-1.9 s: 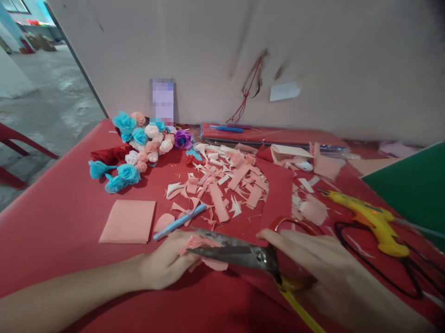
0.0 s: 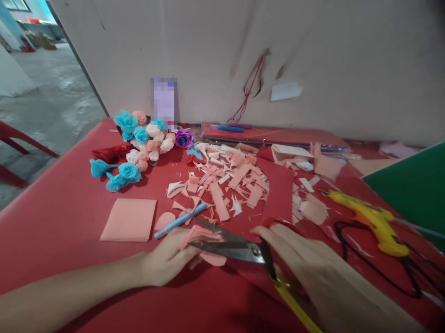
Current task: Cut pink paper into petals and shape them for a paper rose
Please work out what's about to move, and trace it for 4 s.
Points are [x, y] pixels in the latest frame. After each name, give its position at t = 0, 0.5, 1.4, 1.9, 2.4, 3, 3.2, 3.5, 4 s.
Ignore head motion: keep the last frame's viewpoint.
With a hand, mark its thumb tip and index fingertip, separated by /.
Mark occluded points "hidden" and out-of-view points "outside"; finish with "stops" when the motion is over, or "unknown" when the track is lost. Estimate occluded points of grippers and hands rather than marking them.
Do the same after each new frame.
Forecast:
pink paper petal stack: [207, 246] [208, 249] [209, 249] [210, 251] [210, 251] [208, 249] [209, 249] [212, 257] [212, 257]
left hand: [203, 239]/[209, 266] [206, 241]/[208, 271] [210, 241]/[200, 266] [210, 242]/[202, 269] [210, 239]/[197, 270] [208, 237]/[201, 266] [207, 239]/[206, 266] [213, 247]/[223, 269] [211, 246]/[216, 275]
right hand: [284, 258]/[255, 233] [285, 258]/[256, 235] [287, 262]/[258, 244] [290, 260]/[257, 243] [291, 255]/[260, 242] [281, 254]/[257, 240] [283, 255]/[257, 241] [284, 259]/[254, 241] [280, 261]/[249, 241]

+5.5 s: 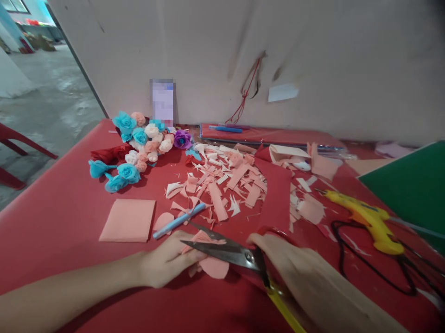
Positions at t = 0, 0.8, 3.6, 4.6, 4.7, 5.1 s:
scissors with red and yellow handles: [251, 258] [254, 261] [244, 216] stops
pink paper petal stack: [210, 258] [211, 259] [215, 268] [211, 249] stops
left hand: [210, 249]/[220, 273] [212, 249]/[224, 263] [215, 264]/[197, 283] [214, 273]/[208, 268] [214, 271]/[208, 269] [211, 275]/[204, 246]

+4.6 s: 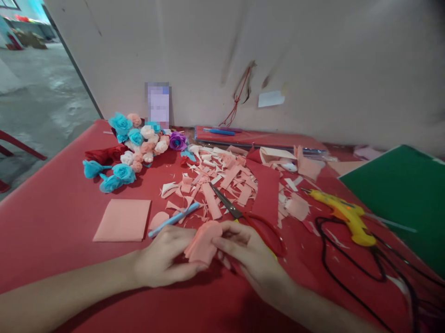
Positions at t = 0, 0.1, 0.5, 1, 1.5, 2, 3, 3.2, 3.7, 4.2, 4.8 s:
pink paper petal stack: [204, 243] [204, 244] [206, 244] [210, 238] [207, 247] [206, 244] [209, 257] [212, 253] [214, 263] [221, 274] [223, 268]
left hand: [207, 265]/[202, 261] [207, 263]/[202, 263] [204, 266]/[198, 240] [208, 262]/[204, 246] [204, 247]/[200, 250] [203, 241]/[196, 248] [203, 246]/[208, 245] [203, 244]/[205, 247] [208, 255]/[210, 260] [205, 265]/[218, 268] [207, 266]/[224, 273]
right hand: [210, 240]/[210, 238] [207, 239]/[210, 242] [209, 235]/[206, 238] [210, 233]/[213, 234] [214, 245]/[211, 250] [213, 244]/[205, 249] unknown

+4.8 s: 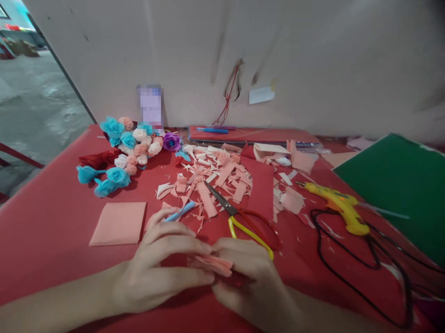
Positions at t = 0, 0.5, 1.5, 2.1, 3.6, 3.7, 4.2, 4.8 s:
left hand: [198, 264]/[214, 270] [192, 260]/[214, 272] [189, 262]/[207, 272] [196, 262]/[204, 276] [186, 271]/[205, 273] [188, 267]/[206, 270] [191, 288]/[201, 291] [185, 288]/[203, 288]
right hand: [215, 266]/[212, 283] [216, 269]/[221, 292] [214, 269]/[221, 292] [205, 267]/[209, 278] [207, 264]/[222, 284] [209, 263]/[221, 282] [201, 271]/[218, 283] [203, 271]/[219, 284]

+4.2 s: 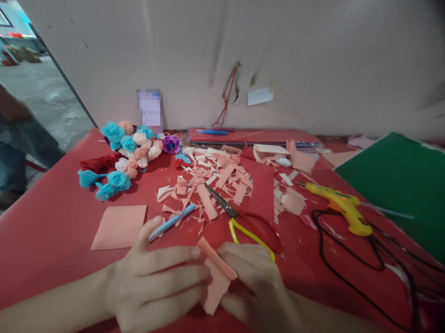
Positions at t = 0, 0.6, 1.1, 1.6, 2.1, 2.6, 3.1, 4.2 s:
pink paper petal stack: [216, 274] [215, 275] [216, 275] [217, 274] [241, 297] [278, 331] outside [233, 275]
left hand: [190, 293]/[201, 296] [185, 293]/[203, 293] [190, 287]/[199, 289] [191, 297]/[203, 288] [221, 332]/[235, 325] unknown
right hand: [202, 275]/[218, 287] [203, 275]/[220, 288] [205, 271]/[220, 286] [211, 267]/[218, 281] [226, 295]/[241, 311] [254, 330]/outside [256, 325]/outside [225, 285]/[261, 306]

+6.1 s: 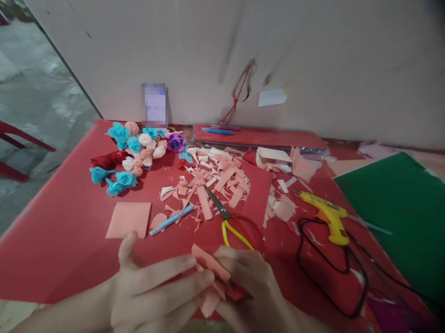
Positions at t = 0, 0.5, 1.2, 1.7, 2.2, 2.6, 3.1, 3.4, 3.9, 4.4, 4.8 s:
pink paper petal stack: [212, 277] [211, 266] [205, 266] [204, 293] [169, 299] [186, 265] [201, 234] [187, 269] [197, 240] [191, 229] [190, 211]
left hand: [181, 285]/[209, 292] [188, 282]/[211, 284] [188, 283]/[211, 291] [193, 279]/[213, 286] [165, 285]/[168, 298] [164, 233]/[166, 235] [179, 204]/[178, 210] [176, 189]/[177, 191] [170, 194]/[186, 195] [175, 219]/[171, 220] [170, 221]/[166, 224]
right hand: [208, 276]/[210, 286] [211, 268]/[209, 268] [214, 263]/[209, 260] [211, 273]/[208, 282] [185, 289]/[187, 298] [196, 252]/[195, 262] [210, 224]/[207, 230] [200, 256]/[198, 267] [205, 230]/[204, 234] [199, 219]/[199, 223] [197, 202]/[196, 205]

